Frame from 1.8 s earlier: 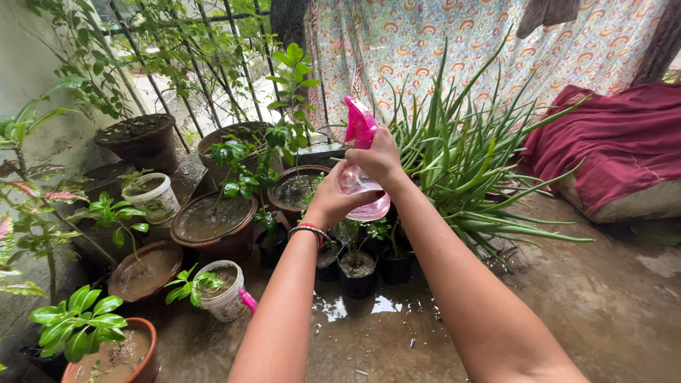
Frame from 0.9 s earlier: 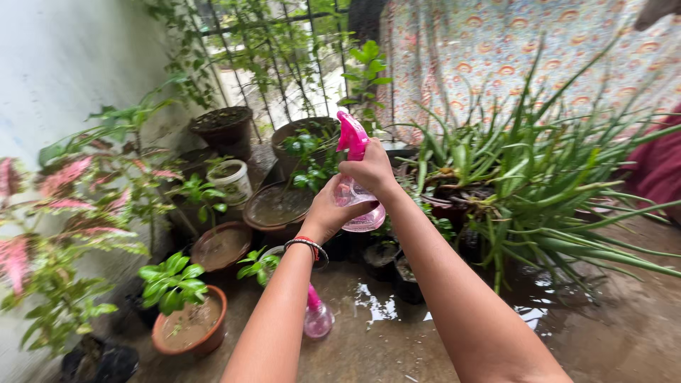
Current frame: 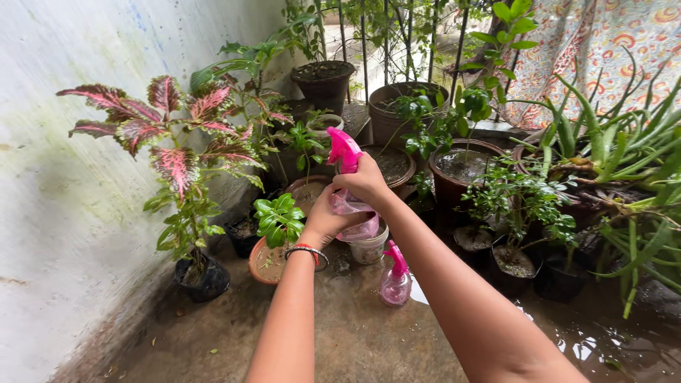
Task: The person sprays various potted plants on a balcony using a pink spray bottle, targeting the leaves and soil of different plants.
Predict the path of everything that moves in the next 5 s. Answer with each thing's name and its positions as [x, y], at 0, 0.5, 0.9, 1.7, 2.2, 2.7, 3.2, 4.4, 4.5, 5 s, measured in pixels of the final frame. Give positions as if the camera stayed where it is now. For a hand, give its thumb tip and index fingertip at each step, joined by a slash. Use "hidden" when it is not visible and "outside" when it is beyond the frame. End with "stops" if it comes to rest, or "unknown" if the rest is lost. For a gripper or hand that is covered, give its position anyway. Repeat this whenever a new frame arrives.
pink spray bottle: [351, 184] [342, 191] [345, 190] [350, 194] [330, 173] [276, 161] [235, 151] [302, 169] [290, 166] [282, 162]
left hand: [367, 216]/[350, 186] [361, 220]/[343, 190] [364, 221]/[350, 190] [369, 224]/[359, 195] [353, 209]/[333, 171] [304, 202]/[278, 152] [261, 200]/[240, 148] [325, 205]/[303, 165] [310, 205]/[294, 163] [304, 201]/[289, 156]
right hand: [336, 182]/[334, 163] [327, 187]/[330, 169] [330, 186]/[334, 169] [334, 190]/[333, 179] [313, 169]/[318, 150] [258, 158]/[261, 135] [209, 147]/[209, 121] [279, 166]/[277, 139] [266, 164]/[266, 136] [261, 158]/[262, 134]

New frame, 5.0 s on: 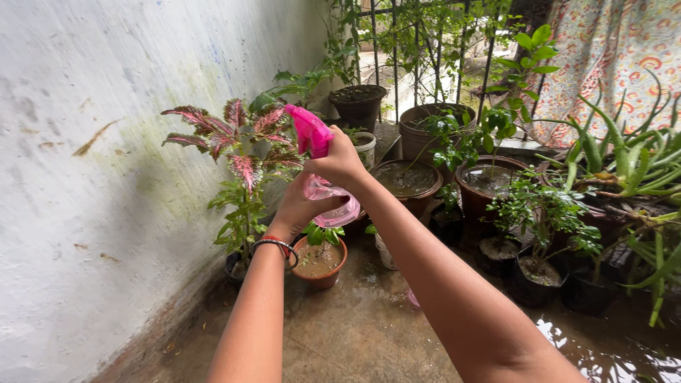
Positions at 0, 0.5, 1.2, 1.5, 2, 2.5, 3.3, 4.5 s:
pink spray bottle: [325, 168] [383, 170] [438, 180] [448, 185] [416, 187] [394, 176] [414, 170] [484, 196]
left hand: [343, 201]/[330, 164] [396, 201]/[386, 171] [452, 214]/[432, 181] [461, 216]/[441, 185] [435, 215]/[421, 184] [413, 205]/[399, 171] [427, 201]/[413, 171] [496, 229]/[480, 191]
right hand: [308, 164]/[309, 144] [372, 164]/[369, 150] [426, 176]/[426, 155] [434, 176]/[434, 159] [404, 182]/[403, 169] [382, 173]/[378, 157] [401, 165]/[397, 142] [476, 185]/[477, 177]

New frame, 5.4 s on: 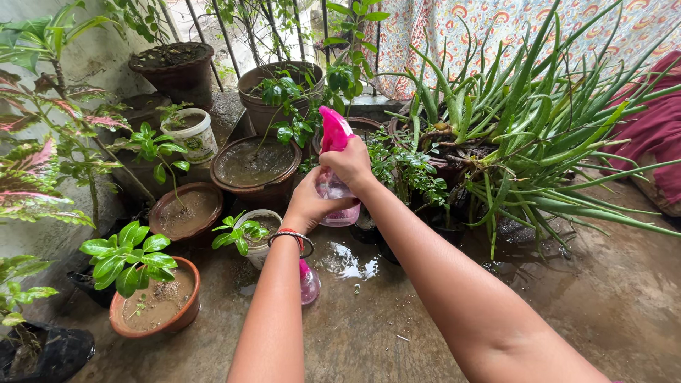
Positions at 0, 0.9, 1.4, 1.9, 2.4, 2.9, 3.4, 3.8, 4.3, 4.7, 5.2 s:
pink spray bottle: [337, 168] [337, 156] [360, 153] [390, 137] [425, 133] [472, 134] [483, 135] [482, 139] [472, 138] stops
left hand: [353, 203]/[334, 170] [356, 193]/[327, 156] [373, 190]/[345, 152] [404, 180]/[378, 140] [443, 176]/[415, 133] [487, 176]/[461, 130] [492, 176]/[478, 137] [488, 178]/[480, 138] [483, 178]/[472, 139] [481, 181]/[465, 143] [483, 182]/[466, 148]
right hand: [323, 158]/[322, 148] [324, 145]/[326, 134] [350, 138]/[354, 128] [381, 123]/[386, 118] [414, 119]/[419, 108] [462, 117]/[464, 103] [469, 120]/[477, 104] [462, 134]/[466, 118] [459, 129]/[464, 105] [455, 132]/[463, 112] [456, 132]/[459, 123]

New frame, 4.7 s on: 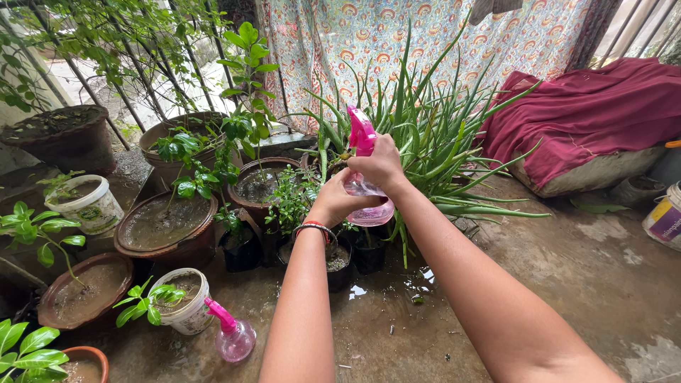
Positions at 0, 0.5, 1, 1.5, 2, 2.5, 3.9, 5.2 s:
pink spray bottle: [366, 168] [367, 169] [365, 170] [376, 165] [427, 153] [409, 160] [305, 178] [247, 206]
left hand: [381, 203]/[365, 170] [382, 203]/[367, 175] [380, 204]/[366, 175] [392, 198]/[376, 169] [440, 188]/[425, 154] [423, 194]/[405, 160] [321, 212]/[302, 178] [272, 241]/[249, 203]
right hand: [354, 161]/[358, 143] [355, 162]/[358, 153] [354, 163]/[358, 159] [364, 154]/[365, 143] [417, 140]/[419, 132] [398, 150]/[404, 144] [294, 167]/[298, 159] [233, 197]/[229, 186]

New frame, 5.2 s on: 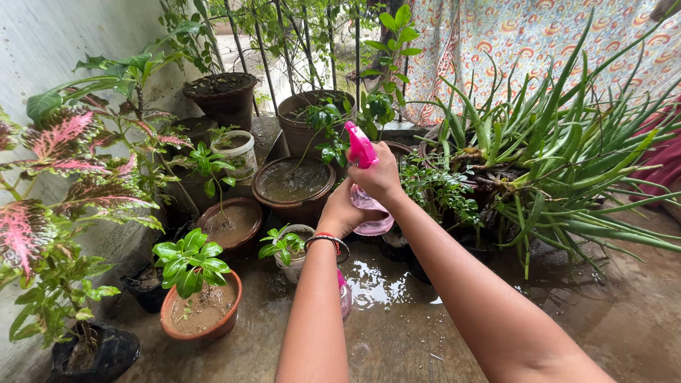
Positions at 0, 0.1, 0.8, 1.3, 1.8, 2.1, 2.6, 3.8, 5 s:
pink spray bottle: [366, 180] [363, 182] [332, 194] [311, 200] [334, 191] [352, 183] [394, 174] [497, 166] [455, 158]
left hand: [386, 217]/[366, 177] [383, 218]/[363, 181] [356, 224]/[334, 187] [341, 224]/[326, 191] [359, 219]/[339, 181] [375, 213]/[351, 172] [413, 207]/[393, 170] [513, 203]/[490, 163] [480, 197]/[450, 156]
right hand: [354, 169]/[353, 159] [349, 170]/[345, 153] [314, 185]/[307, 169] [293, 195]/[290, 186] [309, 172]/[316, 163] [334, 167]/[340, 159] [377, 155]/[373, 143] [492, 144]/[488, 129] [445, 138]/[446, 138]

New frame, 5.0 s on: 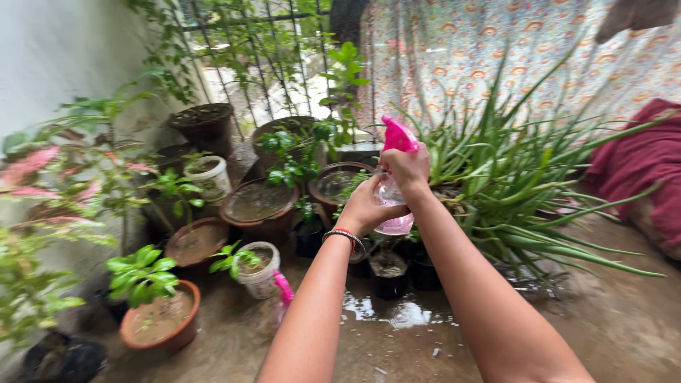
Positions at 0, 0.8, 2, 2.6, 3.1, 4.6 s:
pink spray bottle: [396, 177] [240, 214] [175, 216] [137, 220] [127, 223] [178, 212]
left hand: [411, 211]/[392, 174] [257, 246]/[247, 214] [202, 248]/[181, 213] [171, 255]/[144, 221] [162, 258]/[132, 220] [206, 245]/[181, 207]
right hand: [388, 159]/[391, 159] [223, 213]/[225, 202] [156, 220]/[152, 197] [112, 232]/[100, 200] [100, 230]/[111, 196] [159, 209]/[157, 188]

